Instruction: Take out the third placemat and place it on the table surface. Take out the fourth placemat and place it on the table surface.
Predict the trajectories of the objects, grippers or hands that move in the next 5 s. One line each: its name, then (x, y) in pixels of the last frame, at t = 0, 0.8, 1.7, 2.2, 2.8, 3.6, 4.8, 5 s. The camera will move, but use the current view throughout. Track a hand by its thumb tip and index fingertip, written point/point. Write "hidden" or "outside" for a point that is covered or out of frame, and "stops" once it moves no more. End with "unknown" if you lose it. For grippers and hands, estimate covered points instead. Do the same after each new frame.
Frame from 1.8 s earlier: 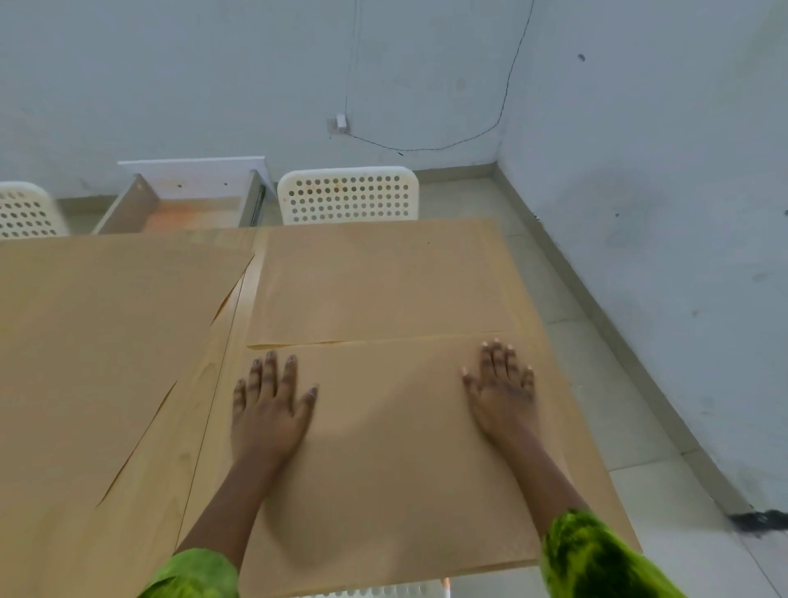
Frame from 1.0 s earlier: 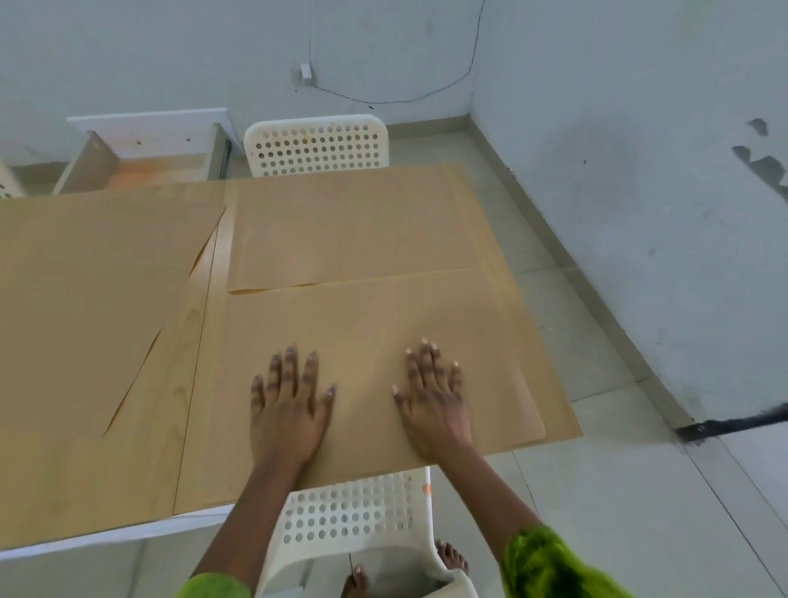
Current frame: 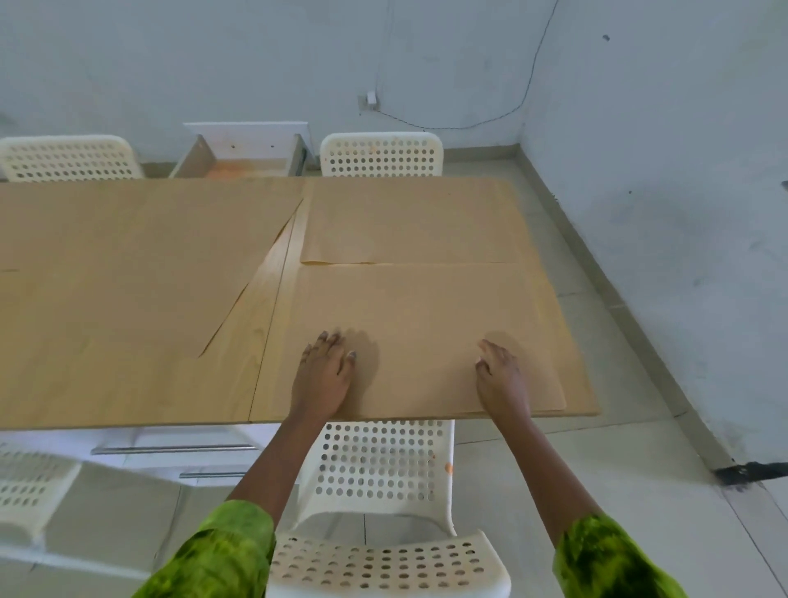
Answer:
tan placemat: (185, 255) (185, 255) (185, 255) (186, 263) (190, 255) (118, 259) outside outside
left hand: (350, 349)/(342, 328) (125, 398)/(144, 382) (71, 332)/(88, 331) (102, 303)/(113, 321) (118, 300)/(129, 290) outside outside outside
right hand: (483, 359)/(480, 339) (283, 384)/(267, 381) (182, 292)/(180, 290) (184, 295)/(187, 289) (174, 289)/(183, 277) (222, 230)/(248, 235) outside outside

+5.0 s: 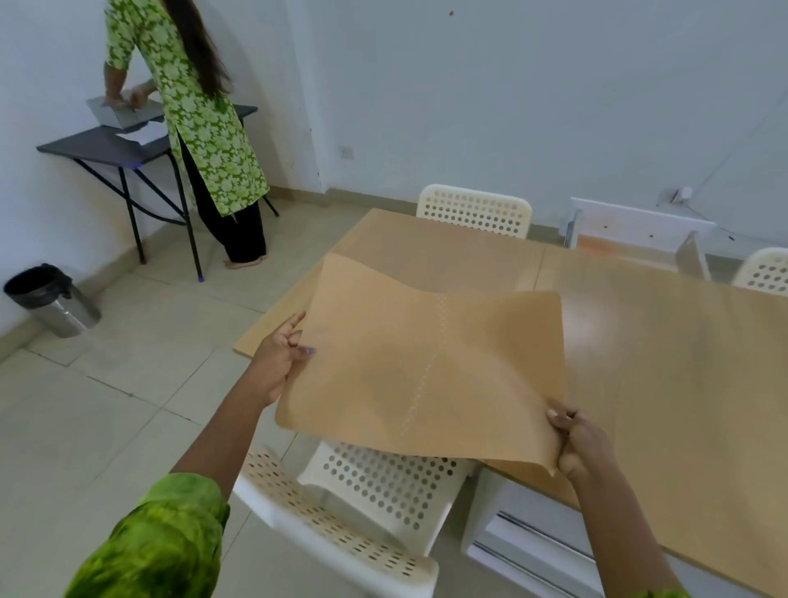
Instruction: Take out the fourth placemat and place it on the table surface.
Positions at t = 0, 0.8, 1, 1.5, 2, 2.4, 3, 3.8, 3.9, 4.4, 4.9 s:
tan placemat: (425, 370) (367, 347) (369, 347) (383, 341) stops
left hand: (314, 358)/(306, 318) (283, 321)/(286, 300) (287, 321)/(288, 302) (294, 320)/(295, 301) (298, 319)/(297, 302) (296, 321)/(296, 307) (295, 321)/(295, 308) (298, 315)/(301, 300) (299, 313)/(302, 298) (301, 310)/(301, 299) (379, 307)/(385, 288)
right hand: (545, 415)/(548, 409) (467, 400)/(476, 391) (464, 408)/(476, 398) (476, 396)/(491, 389) (476, 392)/(490, 389) (475, 398)/(488, 393) (473, 396)/(486, 392) (475, 396)/(490, 395) (475, 398)/(490, 395) (473, 394)/(489, 392) (397, 303)/(411, 287)

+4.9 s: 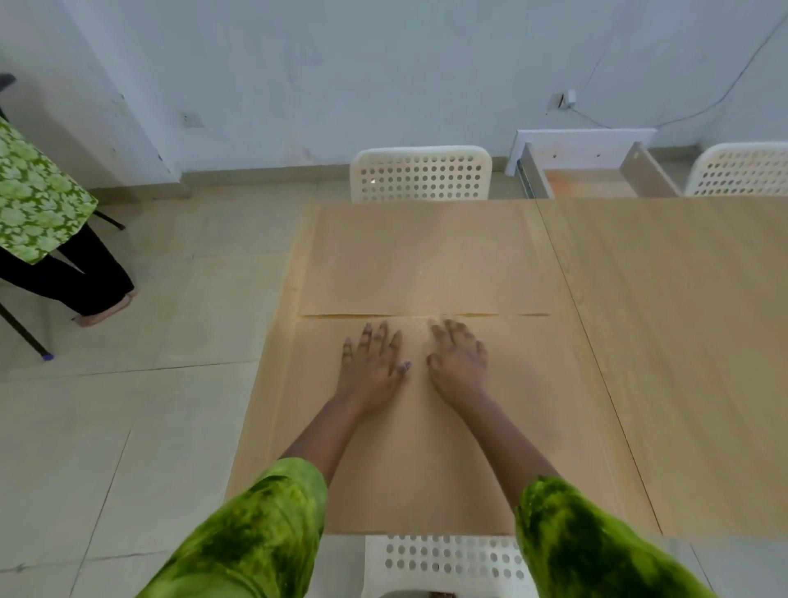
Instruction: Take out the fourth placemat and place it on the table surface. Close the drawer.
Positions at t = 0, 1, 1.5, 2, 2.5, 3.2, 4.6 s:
left hand: (405, 361)/(395, 328) (402, 462)/(383, 420) (338, 449)/(319, 411) (329, 445)/(318, 411) (189, 431)/(211, 413) (80, 290)/(101, 284) (296, 4)/(308, 9)
right hand: (431, 350)/(435, 318) (425, 471)/(435, 425) (533, 452)/(554, 416) (511, 453)/(530, 418) (337, 444)/(316, 435) (195, 318)/(179, 309) (343, 55)/(337, 43)

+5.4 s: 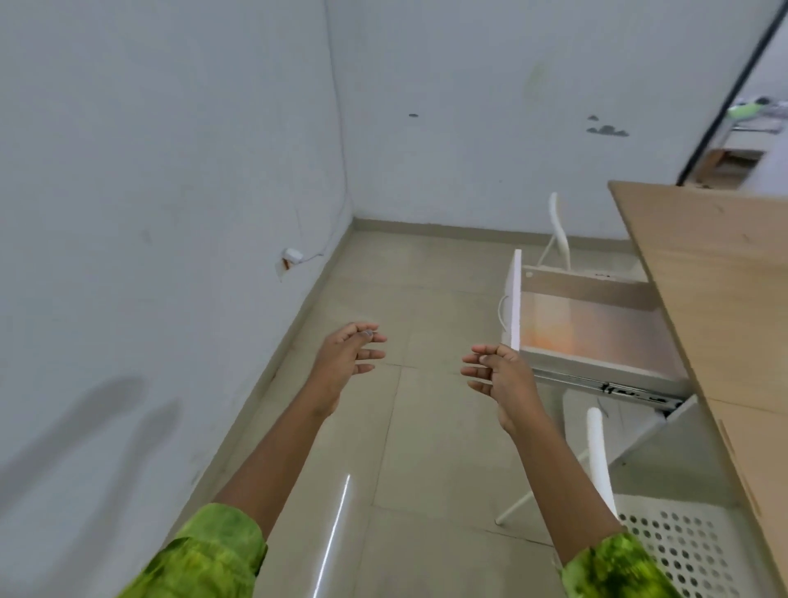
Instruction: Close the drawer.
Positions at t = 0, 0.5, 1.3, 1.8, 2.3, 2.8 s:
white drawer: (591, 329) (591, 329) (591, 329) (591, 329) (571, 322) (607, 331)
left hand: (367, 331)/(381, 327) (442, 260)/(451, 261) (495, 246)/(500, 250) (516, 251)/(517, 263) (527, 237)/(520, 266) (569, 240)/(560, 271)
right hand: (486, 363)/(473, 351) (518, 306)/(509, 294) (519, 303)/(521, 294) (521, 303)/(526, 294) (517, 298)/(517, 316) (563, 310)/(559, 328)

